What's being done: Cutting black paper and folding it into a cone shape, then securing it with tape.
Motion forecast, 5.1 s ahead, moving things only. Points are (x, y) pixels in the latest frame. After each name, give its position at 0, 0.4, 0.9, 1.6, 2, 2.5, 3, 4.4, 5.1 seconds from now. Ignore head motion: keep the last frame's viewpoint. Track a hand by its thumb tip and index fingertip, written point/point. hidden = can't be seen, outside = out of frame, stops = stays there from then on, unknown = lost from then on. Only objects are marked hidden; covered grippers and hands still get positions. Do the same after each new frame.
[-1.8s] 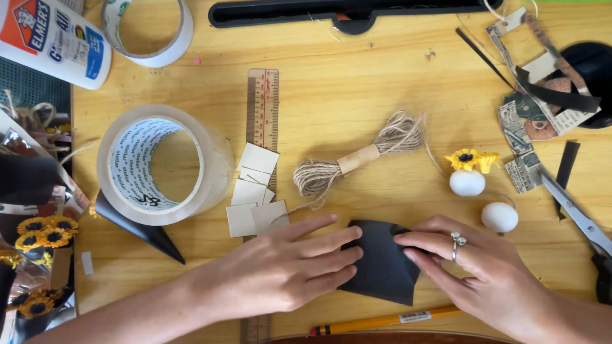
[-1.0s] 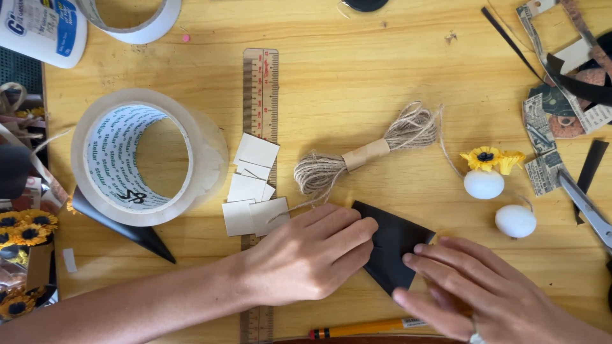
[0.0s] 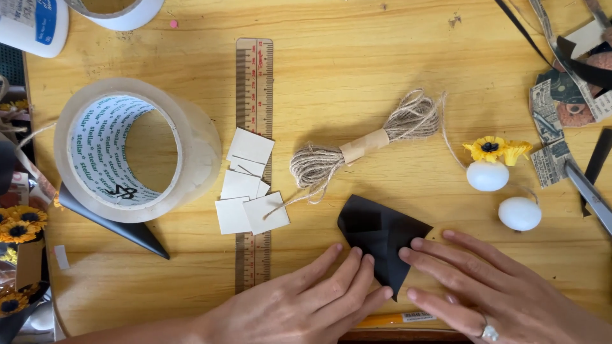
black paper square: (382, 239) (387, 238) (383, 236) (384, 237) (383, 234) (370, 234) (372, 236) (367, 227) (371, 234)
left hand: (353, 310)/(390, 284) (349, 320)/(388, 287) (352, 319)/(388, 281) (347, 320)/(389, 280) (340, 324)/(385, 279) (340, 313)/(377, 277) (340, 321)/(372, 274) (342, 320)/(384, 279) (344, 326)/(390, 281)
right hand: (443, 294)/(410, 291) (416, 309)/(395, 296) (428, 310)/(395, 294) (458, 294)/(409, 266) (427, 254)/(405, 241) (381, 245)/(376, 229) (376, 243)/(367, 224) (372, 230)/(372, 216) (378, 245)/(376, 233)

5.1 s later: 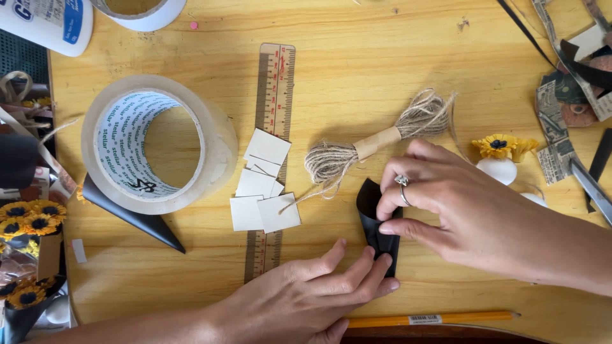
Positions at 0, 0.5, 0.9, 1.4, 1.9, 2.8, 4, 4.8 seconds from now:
black paper square: (380, 229) (406, 215) (450, 214) (501, 217) (493, 234) (482, 284) (430, 259) (379, 256)
yellow sunflowers on a white foam ball: (498, 158) (498, 158) (498, 158) (498, 158) (498, 158) (548, 243) (547, 185) (454, 181)
left hand: (353, 320)/(399, 275) (461, 275)/(431, 186) (469, 246)/(456, 188) (469, 213)/(430, 235) (447, 248)/(425, 265) (422, 276)/(395, 285) (403, 265)/(408, 264) (326, 262)/(358, 257)
right hand: (386, 239)/(384, 229) (409, 240)/(419, 224) (456, 244)/(458, 234) (476, 230)/(478, 223) (465, 257)/(478, 243) (568, 268)/(589, 222) (567, 221)/(602, 161) (399, 279)/(386, 238)

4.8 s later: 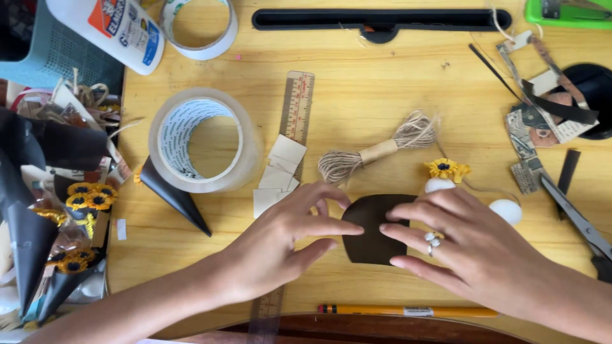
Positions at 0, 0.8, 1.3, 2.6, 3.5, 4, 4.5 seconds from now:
white double-sided tape roll: (199, 24) (199, 8) (372, 164) (333, 284) (315, 219) (308, 239) (307, 238)
black-handled scissors: (581, 226) (581, 226) (581, 226) (581, 226) (581, 226) (581, 226) (499, 264)
left hand: (333, 243)/(360, 234) (241, 40)/(209, 41) (341, 214)/(356, 212) (270, 270)/(282, 281) (327, 264)/(328, 232) (318, 275)/(325, 233) (315, 274)/(321, 234)
right hand: (395, 265)/(384, 227) (442, 280)/(426, 258) (459, 239)/(507, 142) (396, 292)/(394, 296) (508, 225)/(471, 220) unknown

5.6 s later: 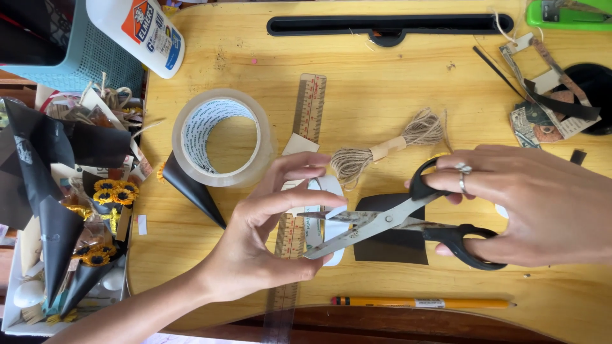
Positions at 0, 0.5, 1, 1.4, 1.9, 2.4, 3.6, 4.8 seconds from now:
black paper square: (391, 232) (391, 232) (391, 232) (391, 232) (400, 223) (400, 224) (397, 232) (395, 234)
white double-sided tape roll: (327, 220) (206, 246) (261, 230) stops
black-handled scissors: (397, 220) (500, 241) (576, 256) (574, 239) stops
small piece of white tape: hidden hidden (362, 240) (415, 231) (436, 254) (428, 210) (428, 225) (419, 242)
left hand: (318, 266)/(341, 208) (237, 278)/(200, 196) (314, 289)/(373, 237) (369, 268)/(425, 225) (359, 239)/(406, 198) (374, 214)/(377, 214) (363, 259)/(384, 228) (373, 276)/(387, 260)

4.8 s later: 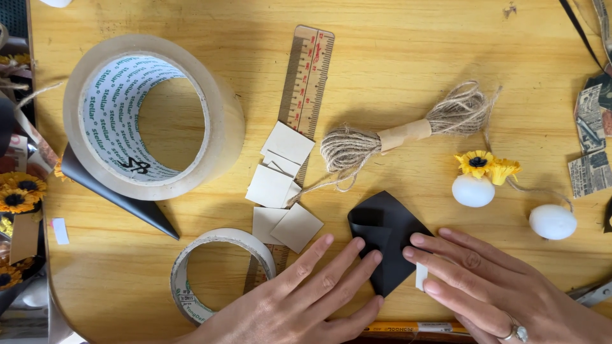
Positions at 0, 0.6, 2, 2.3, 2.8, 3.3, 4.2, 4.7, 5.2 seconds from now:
black paper square: (387, 239) (390, 207) (404, 190) (406, 190) (408, 192) (408, 194) (402, 190) (405, 196) (407, 196)
small piece of white tape: (421, 276) (417, 238) (439, 217) (408, 279) (394, 290) (419, 271) (435, 185) (401, 194) (399, 184)
left hand: (358, 316)/(378, 297) (352, 272)/(374, 265) (335, 284)/(405, 229) (332, 289)/(404, 228) (330, 279)/(396, 225) (324, 285)/(395, 239) (319, 274)/(390, 238) (319, 275)/(390, 237) (320, 273)/(395, 236)
right hand: (446, 305)/(425, 285) (443, 273)/(421, 244) (471, 248)/(447, 222) (420, 303)/(410, 277) (424, 305)/(394, 279) (450, 292)/(423, 273) (458, 183)/(439, 179) (406, 202)/(409, 197) (398, 187)/(404, 180)

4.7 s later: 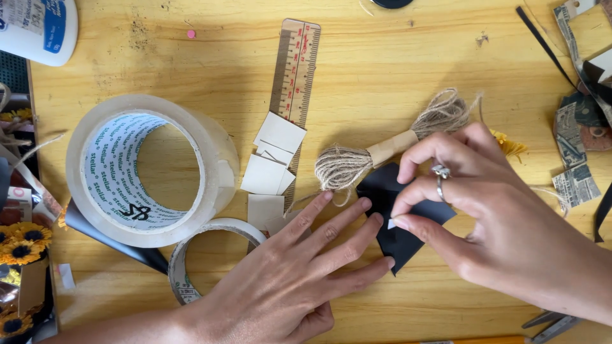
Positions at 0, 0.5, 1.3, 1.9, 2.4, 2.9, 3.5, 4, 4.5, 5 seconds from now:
black paper square: (400, 218) (401, 218) (399, 217) (399, 218) (392, 217) (391, 215) (397, 212) (391, 212) (386, 215) (386, 213)
small piece of white tape: (393, 223) (390, 212) (387, 214) (387, 213) (384, 214) (385, 211) (387, 213) (387, 213) hidden hidden
right hand: (399, 230)/(401, 224) (390, 214)/(396, 208) (388, 229)/(413, 183) (399, 228)/(402, 189) (389, 216)/(393, 212) (381, 215)/(397, 214) (474, 225)/(417, 195) (421, 231)/(405, 218) (396, 206)/(391, 198) (406, 206)/(396, 194)

